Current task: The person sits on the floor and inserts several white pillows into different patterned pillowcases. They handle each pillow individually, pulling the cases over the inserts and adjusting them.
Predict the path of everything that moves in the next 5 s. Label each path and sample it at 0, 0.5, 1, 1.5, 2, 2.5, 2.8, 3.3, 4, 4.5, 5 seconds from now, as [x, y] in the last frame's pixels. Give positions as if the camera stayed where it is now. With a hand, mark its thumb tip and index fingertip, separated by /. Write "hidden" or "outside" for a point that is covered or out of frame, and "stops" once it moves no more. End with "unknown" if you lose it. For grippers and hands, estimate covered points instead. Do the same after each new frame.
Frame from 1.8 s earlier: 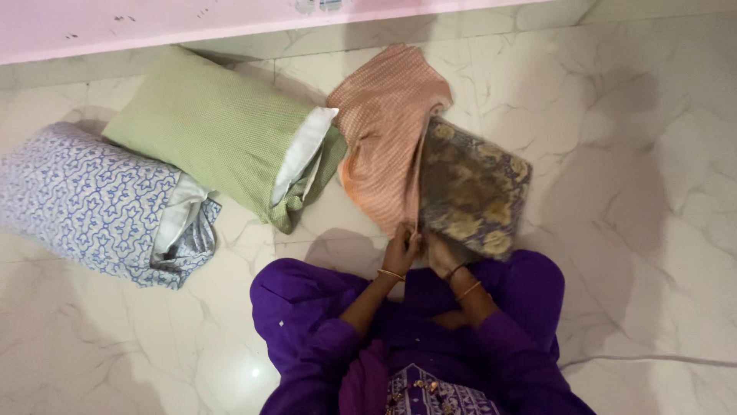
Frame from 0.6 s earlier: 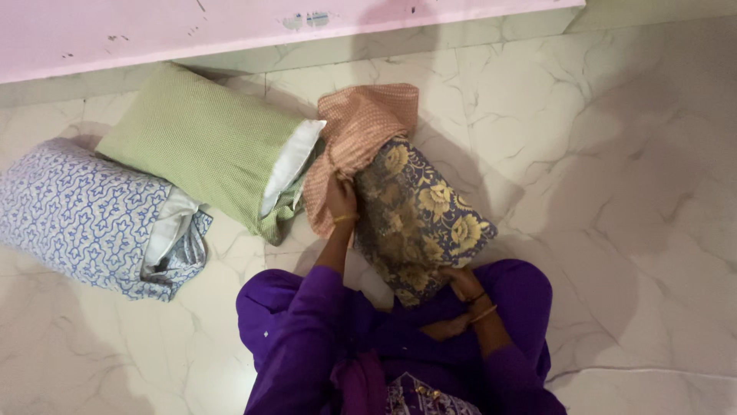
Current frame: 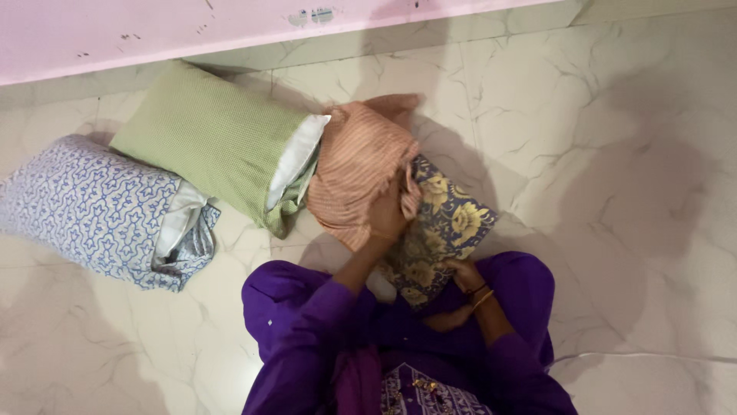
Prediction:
orange checked pillowcase: [359, 171] [393, 201] [400, 201] [439, 198] [415, 189] [408, 176] [413, 152] [419, 148] [509, 143] [547, 137] [547, 137]
dark floral pillow: [440, 228] [398, 276] [412, 283] hidden hidden hidden hidden hidden hidden hidden hidden
green checked pillowcase: [213, 141] [213, 141] [213, 141] [213, 141] [213, 141] [213, 141] [213, 141] [202, 124] [211, 128] [254, 131] [372, 199]
white pillow: [296, 157] [296, 157] [296, 157] [296, 157] [296, 157] [296, 157] [296, 157] [291, 140] [293, 145] [353, 133] [483, 197]
left hand: [403, 199]/[397, 166] [505, 274]/[499, 263] [370, 252]/[350, 232] [442, 336]/[447, 326] [437, 323]/[429, 323] [456, 337]/[458, 331] [391, 276]/[399, 273] [267, 194]/[245, 196] [273, 197]/[265, 210] [337, 191]/[332, 203] [437, 299]/[430, 297]
right hand: [440, 260]/[435, 249] [440, 263]/[436, 248] [445, 249]/[449, 232] [443, 223]/[453, 205] [453, 204]/[464, 185] [457, 200]/[470, 178] [481, 186]/[502, 160] [373, 205]/[367, 171] [488, 178]/[494, 142] [454, 223]/[465, 199] [456, 235]/[476, 212]

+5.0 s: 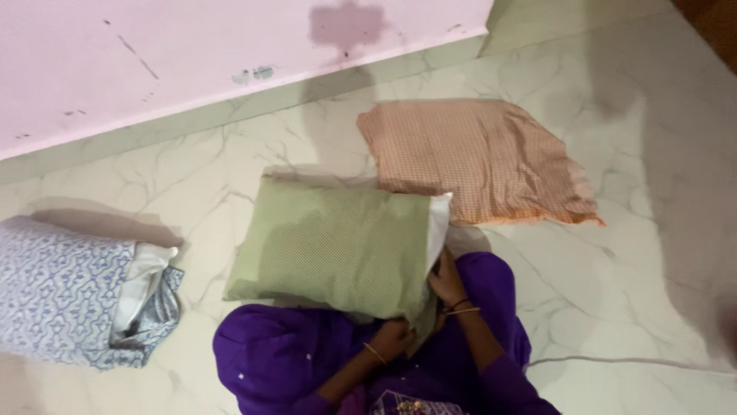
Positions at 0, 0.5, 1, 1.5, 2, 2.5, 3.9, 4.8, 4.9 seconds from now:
green checked pillowcase: [334, 248] [316, 230] [330, 256] [344, 241] [333, 273] [331, 271] [301, 244] [328, 208] [328, 209]
white pillow: [438, 225] [420, 231] [428, 228] [438, 204] [439, 249] [445, 221] [490, 193] [439, 200] [438, 201]
left hand: [418, 331]/[410, 330] [391, 316]/[387, 322] [422, 348]/[417, 347] [357, 302]/[356, 297] [223, 260]/[229, 258] [207, 272]/[226, 256] [102, 244]/[124, 268] [271, 278]/[237, 259] [266, 274]/[233, 248]
right hand: [421, 264]/[435, 238] [397, 257]/[387, 260] [384, 285]/[384, 261] [425, 245]/[421, 228] [427, 282]/[420, 260] [420, 276]/[420, 256] [485, 227]/[489, 201] [414, 248]/[453, 227] [409, 252]/[454, 230]

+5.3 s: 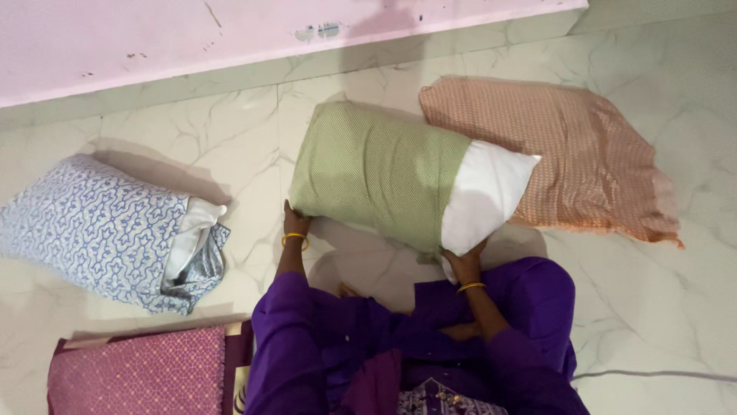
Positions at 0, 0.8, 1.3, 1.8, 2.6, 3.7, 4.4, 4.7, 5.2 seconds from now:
green checked pillowcase: [378, 173] [343, 202] [347, 228] [351, 237] [226, 262] [323, 237] [337, 226] [386, 221] [435, 218]
white pillow: [486, 194] [506, 206] [466, 214] [456, 230] [522, 189] [279, 117] stops
left hand: [314, 210]/[293, 196] [218, 216]/[214, 214] [272, 235]/[251, 222] [284, 200]/[284, 204] [83, 268]/[95, 273] [377, 275]/[378, 273] [367, 247]/[360, 228] [325, 228]/[314, 215] [248, 196]/[229, 191]
right hand: [439, 247]/[480, 224] [588, 243]/[584, 208] [509, 204]/[532, 176] [463, 202]/[477, 178] [622, 217]/[638, 210] [376, 195]/[386, 169] [403, 222]/[401, 210] [491, 176]/[482, 165] [677, 136]/[644, 129]

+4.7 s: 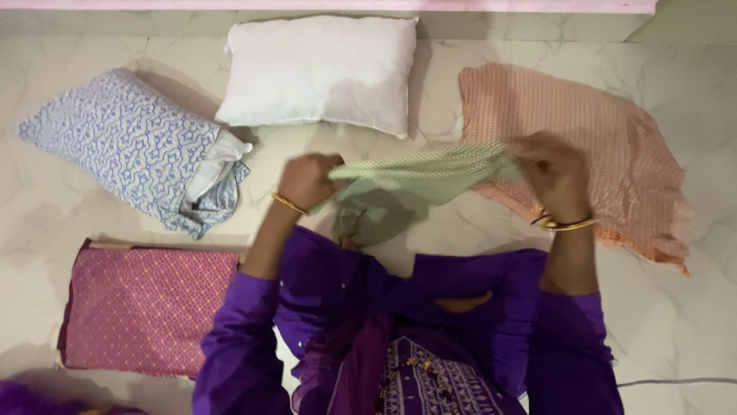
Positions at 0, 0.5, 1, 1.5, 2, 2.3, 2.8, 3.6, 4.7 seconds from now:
green checked pillowcase: [409, 184] [463, 169] [480, 142] [455, 151] [436, 149] [427, 157] [421, 193] [441, 220] [418, 209]
left hand: [348, 182]/[340, 168] [291, 117]/[274, 110] [296, 88]/[284, 77] [214, 98]/[206, 94] [305, 28]/[310, 44] [323, 86]/[329, 96] [352, 213]/[342, 205] [356, 161]/[363, 166] [361, 175]/[349, 178]
right hand: [521, 155]/[514, 142] [725, 119]/[691, 111] [693, 52]/[676, 48] [731, 128]/[720, 119] [589, 52]/[589, 57] [553, 105]/[548, 101] [491, 231]/[497, 220] [533, 180]/[533, 178] [471, 182]/[486, 182]

